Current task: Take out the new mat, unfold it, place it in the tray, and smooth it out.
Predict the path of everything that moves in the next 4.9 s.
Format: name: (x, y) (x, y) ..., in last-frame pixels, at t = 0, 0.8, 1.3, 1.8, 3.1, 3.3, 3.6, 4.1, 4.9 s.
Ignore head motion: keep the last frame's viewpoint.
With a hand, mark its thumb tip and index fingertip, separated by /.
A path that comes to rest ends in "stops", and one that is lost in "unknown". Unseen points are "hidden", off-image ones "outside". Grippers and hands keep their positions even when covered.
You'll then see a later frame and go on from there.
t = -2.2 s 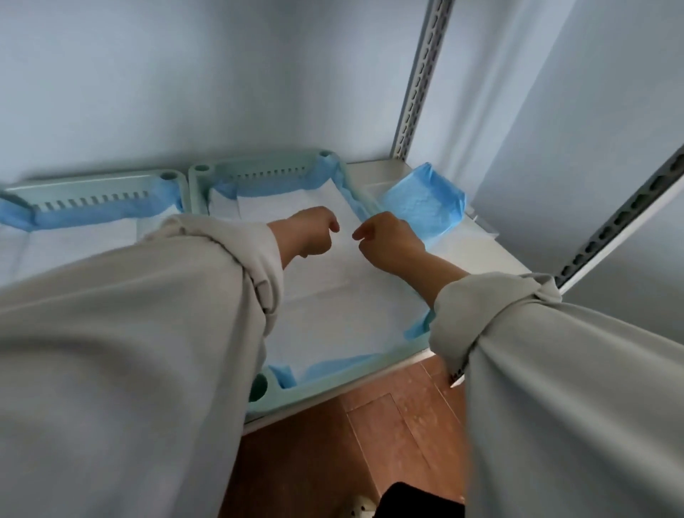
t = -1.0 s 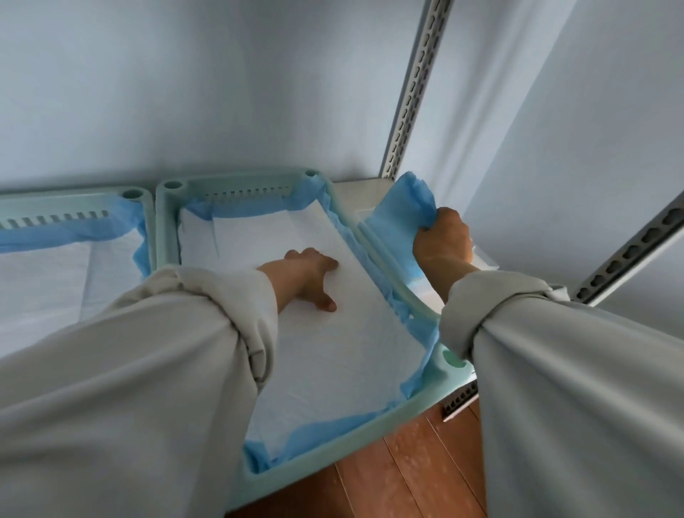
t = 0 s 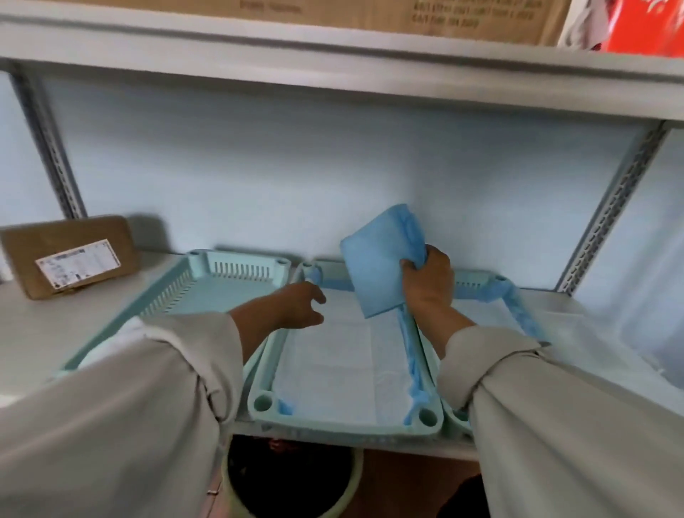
blue and white absorbent mat: (382, 258) (309, 285) (305, 296) (319, 288) (294, 308) (304, 304) (305, 296) (307, 302) (329, 302)
left hand: (324, 317)/(325, 299) (321, 290)/(322, 293) (296, 293)/(306, 298) (306, 283)/(300, 278) (284, 301)/(283, 286) (300, 299)/(299, 285) (313, 294)/(317, 277) (310, 302)/(318, 292) (293, 288)/(291, 289)
right hand: (410, 260)/(410, 255) (312, 308)/(313, 298) (330, 307)/(322, 301) (367, 307)/(372, 300) (361, 346)/(361, 320) (305, 318)/(320, 297) (305, 299)/(319, 274) (321, 304)/(319, 298) (354, 315)/(363, 311)

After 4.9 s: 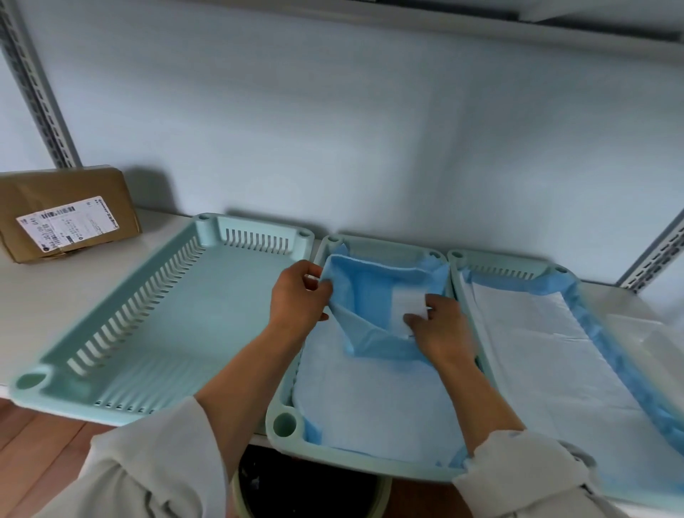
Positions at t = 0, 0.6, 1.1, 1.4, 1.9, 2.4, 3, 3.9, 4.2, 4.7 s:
blue and white absorbent mat: (379, 304) (367, 336) (371, 329) (361, 356) (330, 312) (334, 310) (279, 296) (277, 316) (273, 297) (270, 313)
left hand: (328, 277)/(325, 277) (300, 292)/(303, 280) (359, 356)/(332, 353) (350, 288)/(359, 295) (281, 257)/(300, 264) (336, 285)/(332, 288) (247, 281)/(261, 219) (376, 359)/(357, 297) (350, 286)/(353, 299) (335, 299)/(337, 298)
right hand: (401, 314)/(410, 308) (392, 316)/(408, 310) (347, 373)/(358, 346) (346, 332)/(364, 314) (363, 278)/(360, 269) (331, 235)/(346, 195) (260, 340)/(262, 308) (362, 314)/(358, 312) (350, 293)/(330, 302) (352, 313)/(356, 312)

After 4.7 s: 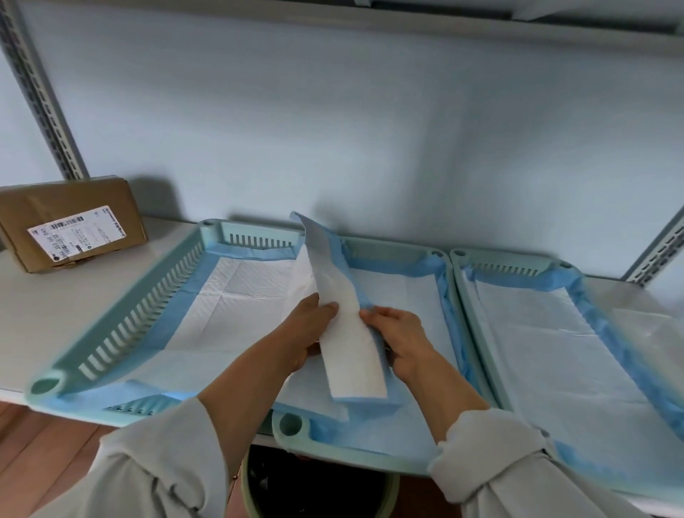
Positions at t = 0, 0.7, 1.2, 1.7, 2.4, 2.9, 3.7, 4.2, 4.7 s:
blue and white absorbent mat: (276, 315) (318, 334) (316, 336) (317, 324) (345, 265) (378, 274) (359, 278) (341, 287) (355, 337)
left hand: (339, 300)/(341, 299) (397, 349)/(393, 330) (309, 325)/(299, 306) (315, 313)/(296, 310) (312, 269)/(300, 262) (314, 259)/(327, 250) (329, 318)/(337, 289) (375, 328)/(378, 283) (405, 276)/(404, 301)
right hand: (356, 313)/(360, 313) (459, 384)/(445, 379) (391, 326)/(391, 308) (325, 269)/(324, 251) (381, 183)/(382, 183) (435, 263)/(437, 251) (388, 337)/(377, 351) (389, 324)/(419, 273) (406, 323)/(416, 324)

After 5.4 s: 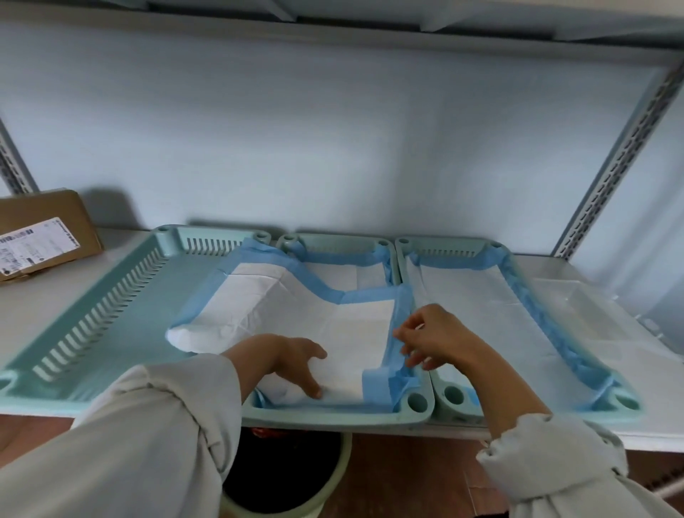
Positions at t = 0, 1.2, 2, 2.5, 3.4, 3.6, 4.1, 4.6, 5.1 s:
blue and white absorbent mat: (305, 326) (292, 307) (314, 328) (305, 303) (320, 299) (322, 303) (337, 303) (342, 307) (357, 321)
left hand: (320, 395)/(327, 353) (241, 288)/(195, 259) (290, 353)/(288, 365) (277, 305)/(279, 290) (388, 363)/(384, 337) (390, 361)/(384, 347) (411, 322)/(408, 320) (389, 340)/(395, 337) (374, 300)/(378, 295)
right hand: (392, 329)/(397, 333) (309, 325)/(312, 322) (367, 401)/(356, 380) (330, 308)/(328, 312) (411, 319)/(415, 321) (414, 331)/(424, 332) (417, 342)/(412, 340) (429, 334)/(430, 324) (426, 307)/(432, 300)

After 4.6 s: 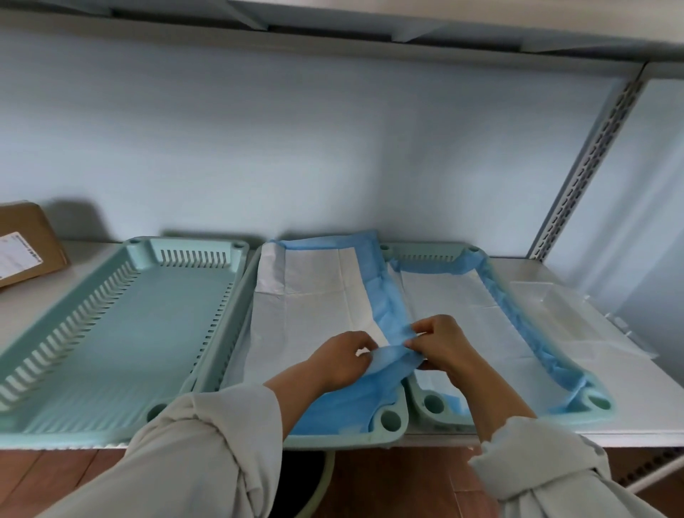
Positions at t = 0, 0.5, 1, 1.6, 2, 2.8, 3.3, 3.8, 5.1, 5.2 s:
blue and white absorbent mat: (321, 318) (337, 332) (338, 311) (353, 311) (353, 328) (339, 331) (334, 334) (337, 337) (321, 337) (314, 344)
left hand: (369, 351)/(375, 347) (353, 310)/(358, 304) (386, 311)/(382, 315) (393, 303)/(405, 308) (343, 345)/(343, 328) (272, 349)/(263, 341) (283, 340)/(274, 337) (289, 332)/(268, 319) (265, 316)/(257, 325) (258, 320)/(251, 328)
right hand: (409, 343)/(410, 332) (406, 316)/(411, 308) (401, 319)/(401, 306) (404, 307)/(409, 319) (407, 326)/(419, 318) (313, 378)/(304, 355) (331, 338)/(347, 325) (387, 341)/(393, 328) (363, 337)/(374, 339) (362, 347)/(372, 342)

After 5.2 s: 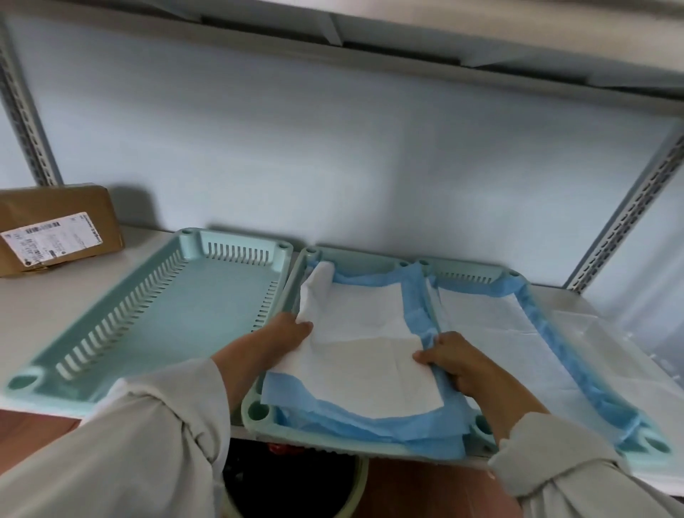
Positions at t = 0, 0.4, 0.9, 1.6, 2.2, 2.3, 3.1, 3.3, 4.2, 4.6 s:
blue and white absorbent mat: (363, 350) (340, 364) (359, 355) (299, 338) (286, 347) (287, 350) (293, 349) (288, 356) stops
left hand: (312, 320)/(301, 327) (289, 328)/(275, 326) (281, 301)/(297, 281) (232, 288)/(267, 253) (263, 262)/(253, 235) (278, 271)/(265, 229) (275, 258)/(283, 257) (271, 263)/(284, 259) (270, 264)/(285, 260) (264, 262)/(280, 256)
right hand: (410, 358)/(421, 355) (389, 340)/(390, 353) (409, 323)/(414, 324) (362, 280)/(385, 258) (297, 235)/(291, 230) (291, 233)/(285, 226) (338, 248)/(323, 230) (348, 225)/(341, 220) (310, 284)/(308, 264) (307, 280)/(299, 256)

